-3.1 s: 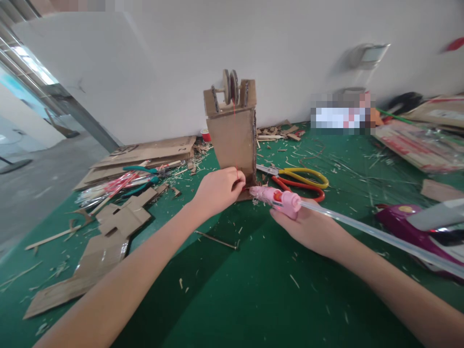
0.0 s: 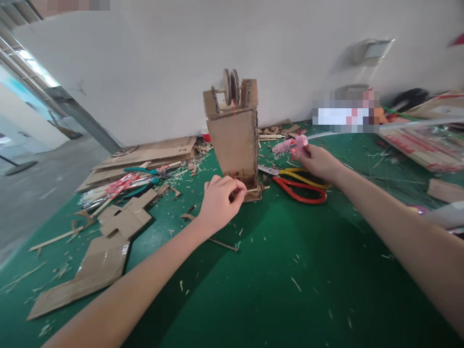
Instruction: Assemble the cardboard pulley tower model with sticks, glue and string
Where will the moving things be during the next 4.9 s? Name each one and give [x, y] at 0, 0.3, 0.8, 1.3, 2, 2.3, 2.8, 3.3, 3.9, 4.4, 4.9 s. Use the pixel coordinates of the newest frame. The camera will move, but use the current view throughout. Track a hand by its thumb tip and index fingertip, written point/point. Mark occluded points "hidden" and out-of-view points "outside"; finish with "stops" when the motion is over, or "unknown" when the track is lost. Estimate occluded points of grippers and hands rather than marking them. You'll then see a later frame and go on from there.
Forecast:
pink hot glue gun: [292, 147] [285, 146] [275, 148] stops
left hand: [242, 191]/[244, 194] [242, 191]/[245, 194] [242, 191]/[244, 195] [244, 192]/[246, 193] [243, 197]/[244, 198] [243, 198]/[243, 199] [240, 198]/[241, 200] [240, 198]/[241, 199] [240, 197]/[241, 199] [240, 200]/[238, 195] [241, 201]/[241, 200]
right hand: [293, 154]/[297, 157] [285, 153]/[289, 158] [279, 159]/[290, 158] [265, 191]/[264, 191] [269, 191]/[266, 193] stops

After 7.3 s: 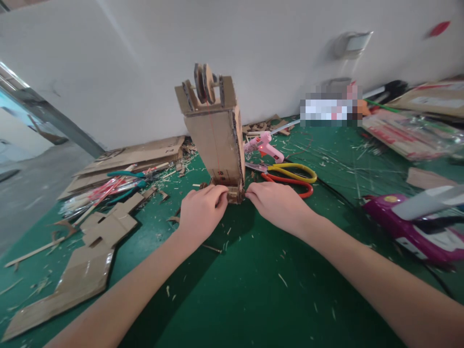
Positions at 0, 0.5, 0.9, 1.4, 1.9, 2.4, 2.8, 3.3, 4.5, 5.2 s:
left hand: [223, 195]/[226, 193] [222, 194]/[226, 194] [222, 195]/[225, 196] [222, 198]/[224, 186] [224, 195]/[223, 193] [225, 195]/[223, 193] [226, 196]/[225, 193] [225, 196]/[224, 193] [223, 194]/[225, 195] [221, 197]/[220, 202]

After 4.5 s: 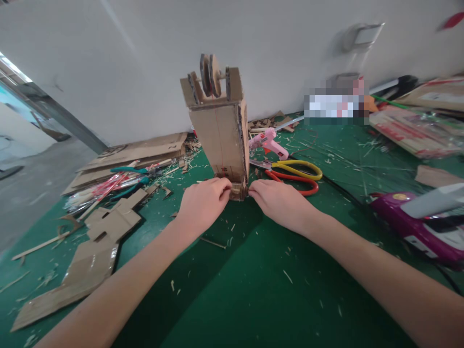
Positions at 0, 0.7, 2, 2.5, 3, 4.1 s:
right hand: [252, 192]/[254, 196] [253, 192]/[254, 197] [253, 193]/[253, 196] [252, 191]/[252, 196] [252, 191]/[252, 196] [255, 193]/[255, 185]

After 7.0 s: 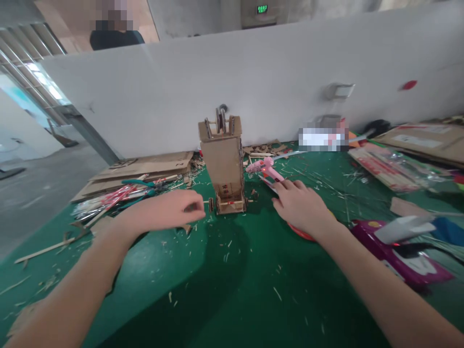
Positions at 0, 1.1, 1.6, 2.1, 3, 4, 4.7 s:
right hand: [276, 199]/[274, 191] [276, 201]/[279, 193] [277, 201]/[279, 194] [276, 199]/[277, 193] [256, 203]/[252, 204] [254, 204]/[254, 208] [250, 206]/[250, 207]

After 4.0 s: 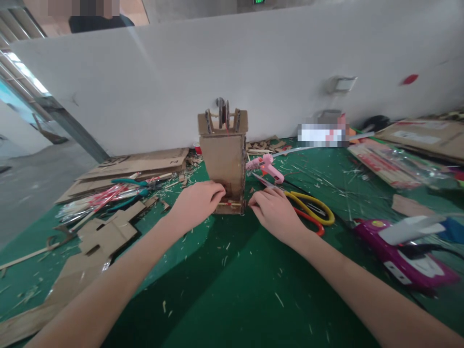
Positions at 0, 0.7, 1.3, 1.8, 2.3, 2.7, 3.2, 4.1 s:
left hand: [223, 193]/[224, 198] [223, 191]/[221, 195] [228, 195]/[223, 199] [221, 188]/[220, 196] [222, 189]/[220, 192] [224, 203]/[226, 197] [224, 200]/[226, 204] [222, 200]/[226, 203]

